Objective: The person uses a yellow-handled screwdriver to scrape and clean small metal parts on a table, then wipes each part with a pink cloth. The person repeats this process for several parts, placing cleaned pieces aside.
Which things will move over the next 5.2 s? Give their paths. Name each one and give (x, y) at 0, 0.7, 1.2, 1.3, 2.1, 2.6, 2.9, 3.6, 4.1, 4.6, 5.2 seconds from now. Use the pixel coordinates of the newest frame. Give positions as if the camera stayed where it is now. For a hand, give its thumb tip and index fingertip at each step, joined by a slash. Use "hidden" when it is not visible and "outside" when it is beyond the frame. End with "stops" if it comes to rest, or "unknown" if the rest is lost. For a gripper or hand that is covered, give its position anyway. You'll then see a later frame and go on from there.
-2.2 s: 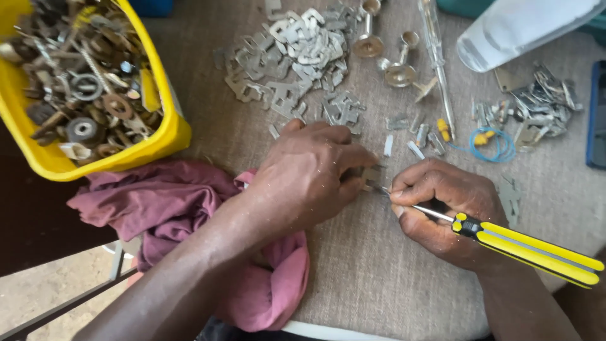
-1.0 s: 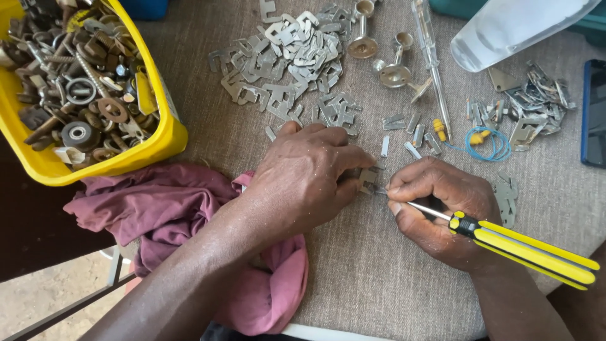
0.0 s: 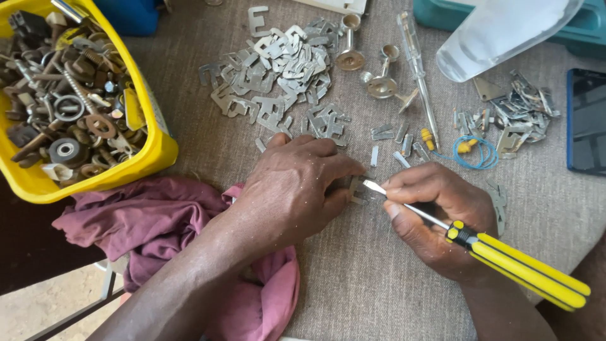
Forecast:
yellow-handled screwdriver: (473, 242) (480, 240) (473, 245) (474, 247) (457, 250) (482, 248) (486, 243) (462, 278) (455, 274) (466, 278) (454, 265)
E-shaped metal plate: (356, 190) (358, 189) (358, 189) (359, 189) (357, 191) (361, 187) (362, 191) (368, 199) stops
left hand: (350, 192)/(362, 174) (349, 193)/(360, 171) (346, 192)/(361, 171) (345, 191)/(360, 172) (345, 173)/(357, 178) (349, 177)/(353, 177) (356, 185)/(365, 174) (361, 198)/(340, 192) (365, 197)/(348, 195) (363, 200)/(347, 188) (363, 197)/(354, 199)
right hand: (388, 207)/(393, 198) (390, 210)/(396, 208) (387, 218)/(392, 215) (387, 219)/(394, 218) (376, 219)/(376, 217) (392, 218)/(395, 215) (396, 209)/(404, 208) (396, 218)/(404, 219) (388, 218)/(395, 217) (396, 215)/(404, 217) (392, 206)/(401, 206)

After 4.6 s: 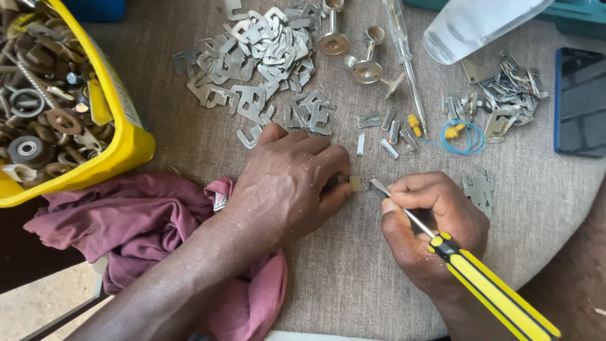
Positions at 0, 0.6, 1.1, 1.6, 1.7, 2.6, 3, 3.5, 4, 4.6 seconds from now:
yellow-handled screwdriver: (458, 262) (447, 250) (451, 244) (449, 245) (446, 242) (457, 247) (452, 245) (447, 243) (446, 242) (474, 248)
left hand: (353, 187)/(337, 175) (353, 183)/(344, 186) (353, 183)/(342, 186) (355, 181)/(345, 182) stops
right hand: (388, 201)/(396, 203) (383, 192)/(392, 192) (386, 190)/(392, 192) (386, 191)/(391, 193) (386, 188)/(391, 190) (389, 194)/(398, 196) (393, 193)/(400, 195) (386, 189)/(395, 191) (387, 188)/(395, 191) (400, 192)/(411, 194)

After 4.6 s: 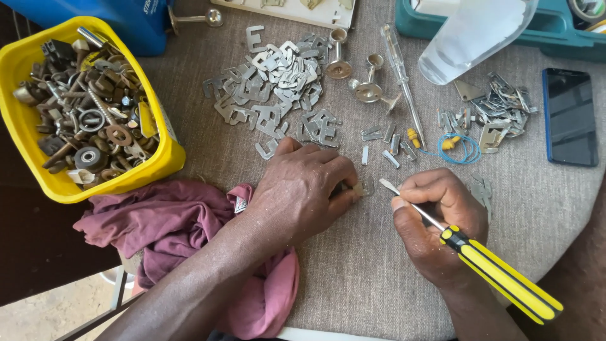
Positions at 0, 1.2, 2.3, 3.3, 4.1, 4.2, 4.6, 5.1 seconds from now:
yellow-handled screwdriver: (466, 248) (473, 252) (373, 279) stops
pink cloth: (191, 243) (191, 243) (193, 265) (189, 265) (192, 263) (192, 264) (194, 267) (188, 269)
E-shaped metal plate: (361, 190) (355, 189) (361, 193) (329, 209) (336, 206) (337, 206) (341, 204) hidden
left hand: (358, 190)/(346, 189) (344, 172)/(347, 177) (296, 233)/(302, 225) (318, 212)/(316, 191) (323, 208)/(310, 228) (324, 205)/(310, 232) (337, 226)/(336, 217) (330, 214)/(325, 233)
right hand: (397, 199)/(407, 200) (407, 195)/(418, 197) (358, 212)/(362, 180) (329, 207)/(318, 207) (336, 211)/(320, 195) (336, 216)/(319, 195) (344, 221)/(341, 197) (344, 216)/(338, 205)

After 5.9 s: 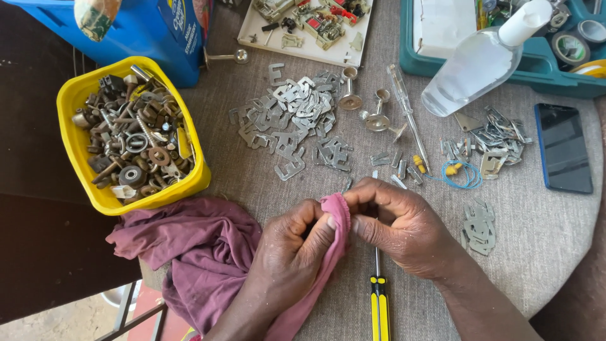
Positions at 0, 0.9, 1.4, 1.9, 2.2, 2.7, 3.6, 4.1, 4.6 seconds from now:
left hand: (339, 216)/(331, 240) (336, 214)/(322, 247) (336, 224)/(341, 192) (337, 210)/(350, 218) (341, 232)/(351, 201) (314, 201)/(336, 184) (335, 205)/(335, 237) (347, 219)/(340, 241) (351, 178)/(356, 199)
right hand: (348, 224)/(337, 209) (346, 227)/(352, 223) (346, 215)/(345, 210) (346, 216)/(352, 217) (349, 213)/(356, 216) (358, 201)/(357, 205) (350, 219)/(360, 221) (349, 210)/(350, 212) (458, 129)/(349, 86)

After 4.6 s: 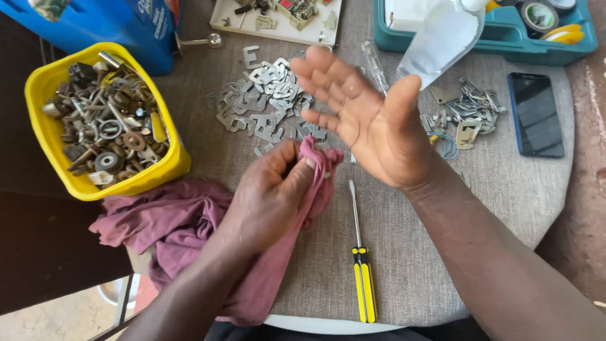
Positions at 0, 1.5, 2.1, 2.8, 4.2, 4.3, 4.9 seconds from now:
yellow-handled screwdriver: (360, 250) (360, 250) (360, 250) (357, 241) (423, 133) (420, 140) (421, 217)
pink cloth: (204, 242) (196, 222) (199, 229) (211, 227) (190, 226) stops
small shiny metal strip: (353, 158) (353, 158) (353, 158) (353, 158) (353, 158) (353, 158) (345, 145)
left hand: (322, 150)/(330, 172) (308, 155)/(325, 152) (303, 150)/(322, 145) (278, 82)/(272, 103) (306, 135)/(322, 144) (309, 136)/(327, 136) (341, 148)/(340, 143)
right hand: (415, 85)/(312, 54) (457, 185)/(448, 170) (402, 158)/(403, 149) (355, 219)/(344, 221) (392, 129)/(363, 123) (392, 136)/(360, 135) (376, 191)/(378, 178)

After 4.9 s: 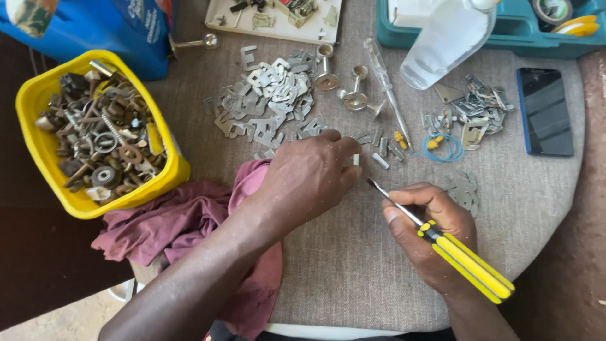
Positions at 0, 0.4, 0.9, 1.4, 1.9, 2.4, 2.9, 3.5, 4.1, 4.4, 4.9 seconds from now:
yellow-handled screwdriver: (437, 239) (447, 219) (454, 225) (450, 231) (438, 252) (442, 250) (432, 261) (423, 264) (426, 262) stops
small shiny metal strip: (356, 160) (354, 179) (355, 188) (355, 189) (357, 196) (357, 197) (357, 199) stops
left hand: (352, 166)/(351, 159) (361, 176)/(349, 176) (350, 184)/(347, 182) (361, 196)/(350, 183) (363, 200)/(348, 192) (360, 203)/(352, 192) (360, 203)/(354, 191) (360, 205)/(353, 197) stops
right hand: (390, 211)/(392, 198) (390, 203)/(394, 198) (394, 206)/(399, 204) (393, 210)/(401, 211) (387, 220)/(393, 215) (390, 217)/(397, 216) (381, 225)/(390, 229) (378, 225)/(388, 227) (380, 224)/(391, 230) (381, 223)/(390, 227) (379, 223)/(391, 232)

